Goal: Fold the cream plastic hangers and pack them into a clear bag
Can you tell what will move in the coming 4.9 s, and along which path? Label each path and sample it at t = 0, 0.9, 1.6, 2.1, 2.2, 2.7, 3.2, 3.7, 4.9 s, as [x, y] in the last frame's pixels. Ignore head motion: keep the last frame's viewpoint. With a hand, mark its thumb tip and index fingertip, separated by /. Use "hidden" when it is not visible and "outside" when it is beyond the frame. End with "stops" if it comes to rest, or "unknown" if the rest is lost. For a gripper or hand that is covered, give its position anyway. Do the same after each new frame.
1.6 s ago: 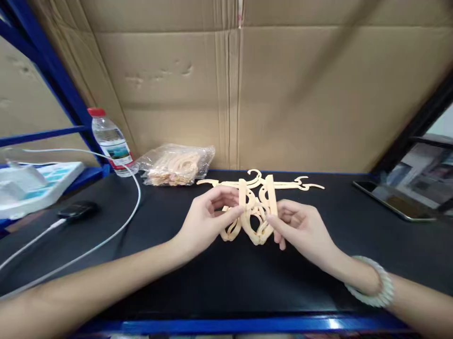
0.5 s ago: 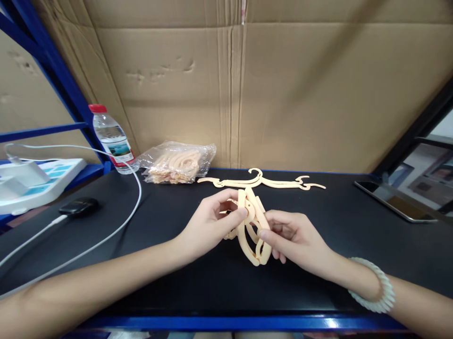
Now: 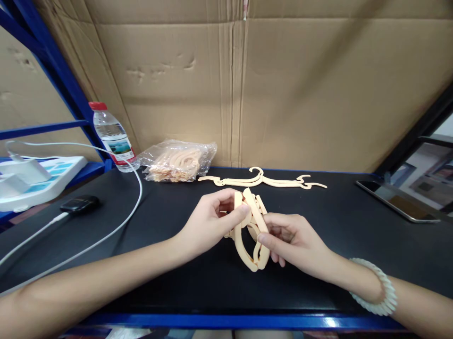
cream folding plastic hanger: [251, 233] [258, 245] [283, 214] [284, 219] [284, 219] [282, 218] [279, 216] [278, 217] [275, 213]
cream folding plastic hanger: [232, 227] [232, 227] [232, 227] [232, 216] [231, 217] [231, 216] [230, 214] [231, 201] [225, 213]
left hand: [252, 207]/[246, 214] [263, 224]/[255, 222] [234, 205]/[232, 183] [229, 222]/[236, 200] [228, 236]/[239, 209] [227, 238]/[237, 220] [227, 232]/[235, 220] [246, 257]/[252, 222] [226, 200]/[232, 192]
right hand: [255, 237]/[252, 242] [255, 229]/[262, 235] [279, 198]/[291, 208] [279, 214]/[277, 199] [288, 241]/[272, 200] [283, 247]/[267, 210] [278, 242]/[265, 207] [282, 211]/[270, 201] [298, 182]/[290, 180]

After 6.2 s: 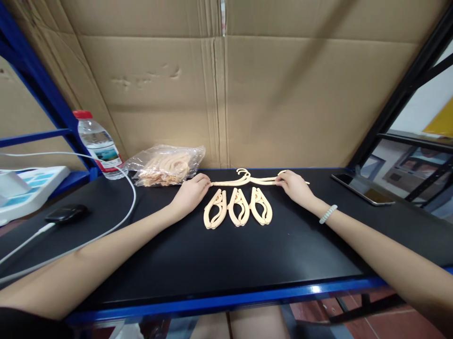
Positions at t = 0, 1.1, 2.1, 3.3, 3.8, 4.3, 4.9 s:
cream folding plastic hanger: [247, 180] [252, 182] [253, 178] [249, 169] [243, 191] [241, 205] [244, 206]
left hand: [211, 184]/[212, 188] [205, 177]/[188, 169] [207, 180]/[196, 177] [218, 188]/[212, 177] [213, 179]/[208, 182] [227, 191]/[224, 189] [234, 201]/[231, 195]
right hand: [279, 180]/[276, 184] [281, 173]/[298, 154] [287, 169]/[292, 155] [283, 170]/[285, 169] [278, 174]/[279, 173] [249, 207]/[250, 209] [250, 207]/[260, 214]

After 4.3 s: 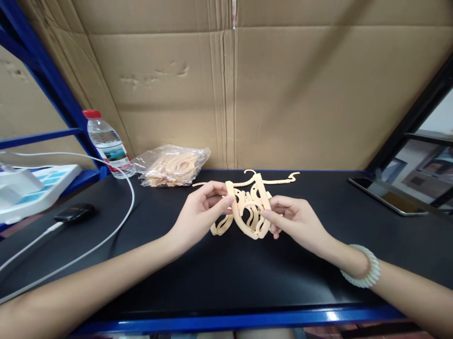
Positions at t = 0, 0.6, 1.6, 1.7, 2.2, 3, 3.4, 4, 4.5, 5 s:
cream folding plastic hanger: [251, 211] [254, 212] [254, 220] [253, 226] [248, 239] [261, 247] [297, 204] [294, 213] stops
left hand: [236, 196]/[232, 193] [244, 208]/[240, 200] [247, 211]/[248, 204] [248, 213]/[250, 208] [249, 213]/[244, 218] [261, 225]/[258, 222] [228, 194]/[224, 181] [218, 189]/[216, 182] [217, 190]/[218, 183] [216, 187]/[216, 188]
right hand: [261, 214]/[261, 216] [262, 215]/[272, 222] [257, 223]/[263, 232] [255, 229]/[261, 235] [250, 250]/[257, 249] [251, 237]/[264, 238] [288, 190]/[301, 197] [291, 193]/[293, 200] [286, 180]/[280, 178] [290, 177]/[286, 180]

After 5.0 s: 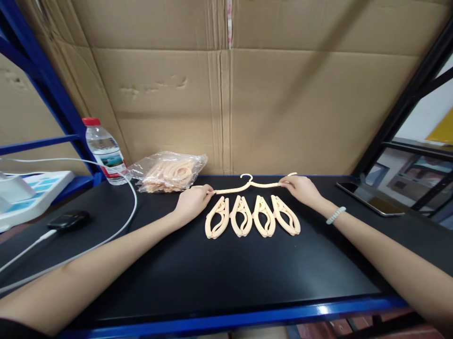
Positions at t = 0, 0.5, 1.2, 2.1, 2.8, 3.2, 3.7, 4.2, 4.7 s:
cream folding plastic hanger: [249, 185] [246, 175] [250, 178] [245, 197] [247, 222] [250, 221] [249, 225] [247, 236] [243, 237]
left hand: [213, 192]/[213, 194] [214, 180]/[207, 181] [215, 191]/[206, 180] [217, 189]/[210, 175] [237, 207]/[233, 198] [238, 211]/[236, 204] [242, 214]/[239, 210] [245, 217]/[244, 221] [244, 209]/[239, 215]
right hand: [283, 182]/[280, 185] [289, 171]/[286, 174] [287, 177]/[288, 172] [282, 180]/[279, 177] [251, 216]/[253, 222] [253, 218]/[261, 224] [251, 224]/[256, 230] [246, 235]/[253, 244] [247, 235]/[247, 243]

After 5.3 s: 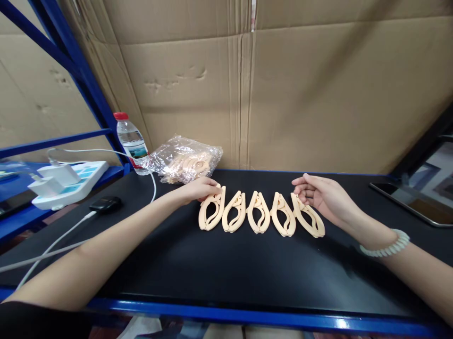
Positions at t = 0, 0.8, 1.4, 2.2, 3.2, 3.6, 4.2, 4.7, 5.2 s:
cream folding plastic hanger: [282, 216] [282, 215] [281, 186] [284, 179] stops
cream folding plastic hanger: [309, 217] [302, 203] [297, 180] hidden [304, 182] stops
cream folding plastic hanger: [212, 209] [217, 202] [231, 178] stops
cream folding plastic hanger: [234, 212] [238, 213] [247, 183] [251, 179] stops
cream folding plastic hanger: [258, 213] [259, 212] [264, 184] [267, 178] stops
empty clear plastic bag: [180, 156] [180, 156] [180, 156] [155, 189] [273, 257] [266, 242] [270, 237] [268, 239] [268, 235]
left hand: [226, 194]/[218, 199] [241, 248]/[250, 213] [258, 203]/[259, 184] [186, 188]/[202, 162] [234, 249]/[255, 222] [237, 247]/[256, 230] [243, 242]/[253, 238] [239, 239]/[263, 222] [235, 241]/[260, 221]
right hand: [301, 175]/[295, 184] [277, 244]/[266, 207] [275, 200]/[270, 182] [289, 180]/[286, 180] [280, 264]/[275, 235] [290, 240]/[274, 238] [284, 230]/[270, 234] [285, 248]/[266, 239] [296, 226]/[289, 233]

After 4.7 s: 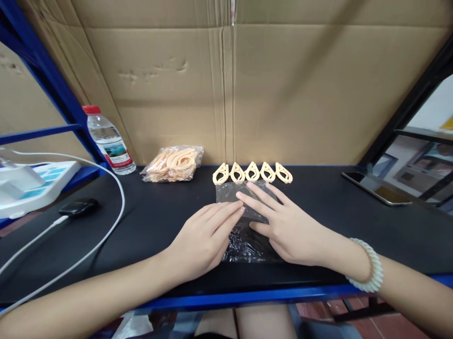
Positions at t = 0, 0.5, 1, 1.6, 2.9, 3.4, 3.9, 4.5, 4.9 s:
cream folding plastic hanger: [283, 173] [283, 173] [284, 173] [299, 187] [318, 247] [324, 262] [294, 249] [261, 235] [259, 218]
empty clear plastic bag: [248, 223] [247, 219] [257, 219] [255, 222] [261, 224] [261, 227] [256, 225] [254, 227] [253, 222]
left hand: [225, 230]/[247, 211] [222, 232]/[245, 211] [229, 238]/[252, 221] [228, 240]/[251, 223] [233, 241]/[254, 226] [234, 244]/[257, 228] [227, 251]/[254, 229] [278, 320]/[271, 270] [288, 316]/[265, 256]
right hand: [268, 235]/[252, 228] [276, 212]/[271, 219] [291, 165]/[281, 165] [305, 178]/[295, 179] [355, 298]/[335, 268] outside/[363, 309] unknown

